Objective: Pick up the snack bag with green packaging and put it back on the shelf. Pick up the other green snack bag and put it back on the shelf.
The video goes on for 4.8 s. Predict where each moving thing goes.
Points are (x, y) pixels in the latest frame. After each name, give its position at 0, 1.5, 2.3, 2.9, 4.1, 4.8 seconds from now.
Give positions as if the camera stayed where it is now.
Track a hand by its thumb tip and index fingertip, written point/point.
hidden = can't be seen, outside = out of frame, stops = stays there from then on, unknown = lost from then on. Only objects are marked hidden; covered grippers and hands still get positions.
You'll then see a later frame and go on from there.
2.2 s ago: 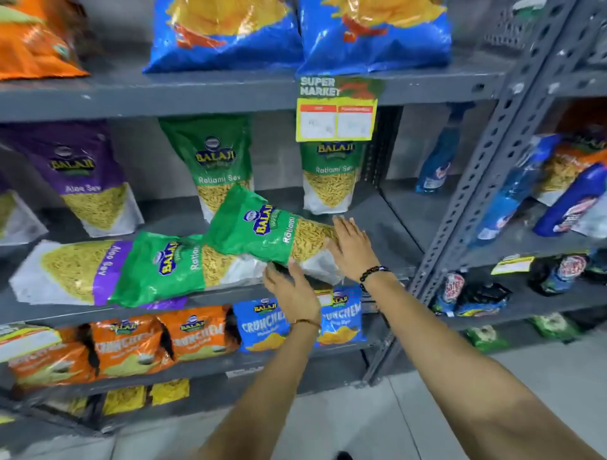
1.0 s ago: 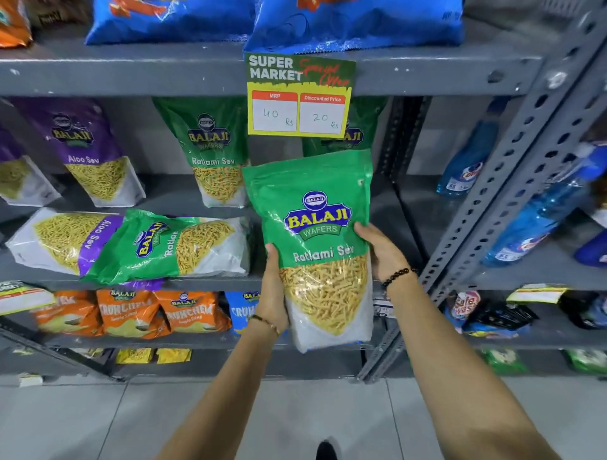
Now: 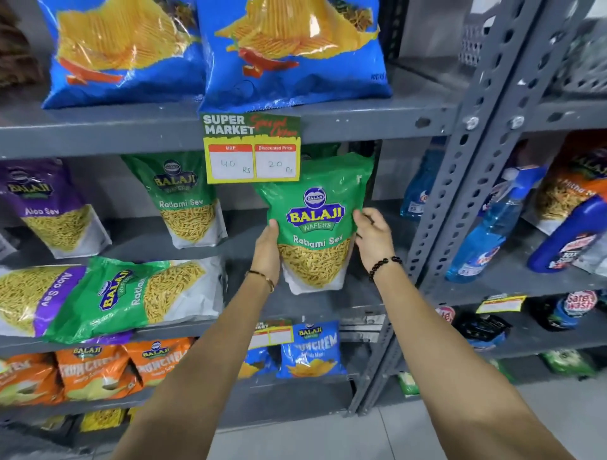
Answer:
green Balaji Ratlami Sev bag: (138, 295) (138, 296) (153, 281) (14, 291) (172, 231) (158, 232)
left hand: (277, 221)/(292, 219) (112, 315)/(144, 329) (115, 303)/(145, 310) outside/(25, 265) (149, 232)/(161, 226) (25, 268)/(43, 264)
right hand: (353, 214)/(353, 216) (163, 255)/(179, 245) (181, 252)/(193, 257) (116, 276)/(133, 281) (230, 242)/(232, 237) (123, 331)/(141, 331)

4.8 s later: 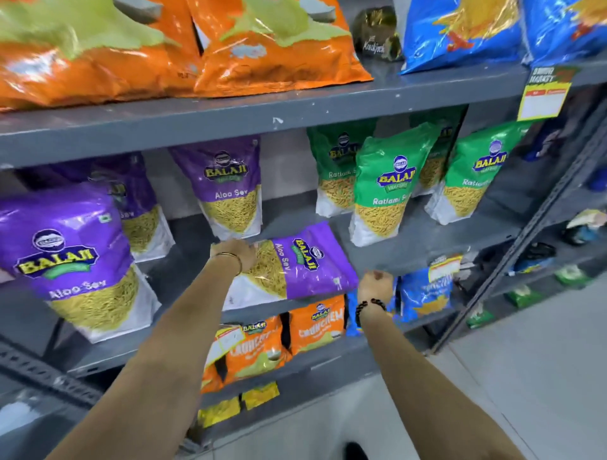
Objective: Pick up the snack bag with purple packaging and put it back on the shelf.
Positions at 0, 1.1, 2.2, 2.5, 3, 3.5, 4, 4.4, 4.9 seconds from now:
purple Balaji Aloo Sev bag: (287, 268) (272, 239) (242, 225) (245, 226) stops
left hand: (248, 242)/(244, 241) (243, 275)/(250, 268) (218, 267)/(215, 261) (238, 294)/(223, 274) (238, 294)/(220, 286) (238, 289)/(220, 282) (167, 312)/(82, 340) (156, 309)/(81, 333) (156, 311)/(80, 333)
right hand: (368, 274)/(370, 275) (316, 227)/(313, 221) (281, 228)/(279, 219) (270, 285)/(268, 256) (267, 286)/(273, 262) (267, 283)/(273, 261) (258, 289)/(272, 250) (258, 287)/(270, 256) (259, 286)/(271, 256)

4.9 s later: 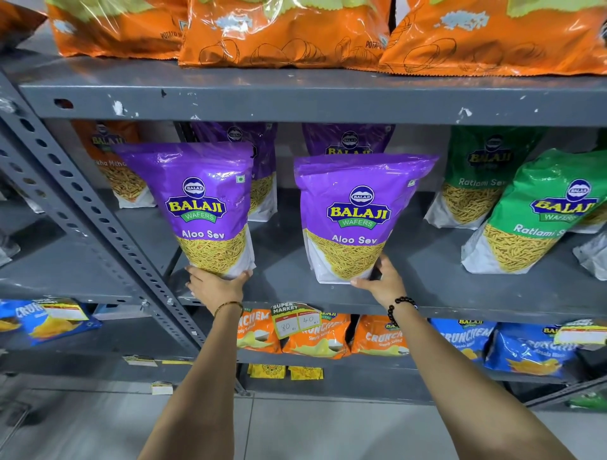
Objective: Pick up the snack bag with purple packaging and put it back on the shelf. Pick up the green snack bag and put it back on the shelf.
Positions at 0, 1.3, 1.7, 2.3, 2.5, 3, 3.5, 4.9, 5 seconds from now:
green Balaji Ratlami Sev bag: (596, 251) (596, 251) (596, 251) (596, 251) (596, 251) (596, 251) (596, 251) (554, 226) (553, 228)
green Balaji Ratlami Sev bag: (541, 213) (539, 214) (519, 212) (528, 225) (527, 224) (524, 225) (522, 225) (510, 223) (510, 223)
purple Balaji Aloo Sev bag: (355, 219) (312, 226) stops
left hand: (252, 271)/(192, 269) (484, 274)/(447, 253) (482, 271)/(450, 254) (479, 282)/(455, 267) (477, 282)/(456, 268) (475, 280)/(454, 266) (471, 287)/(444, 268) outside/(585, 258) outside/(586, 261)
right hand: (350, 280)/(367, 252) (520, 271)/(543, 244) (508, 275)/(510, 252) (516, 285)/(517, 269) (514, 285)/(515, 270) (511, 283)/(513, 269) (520, 289)/(527, 264) outside outside

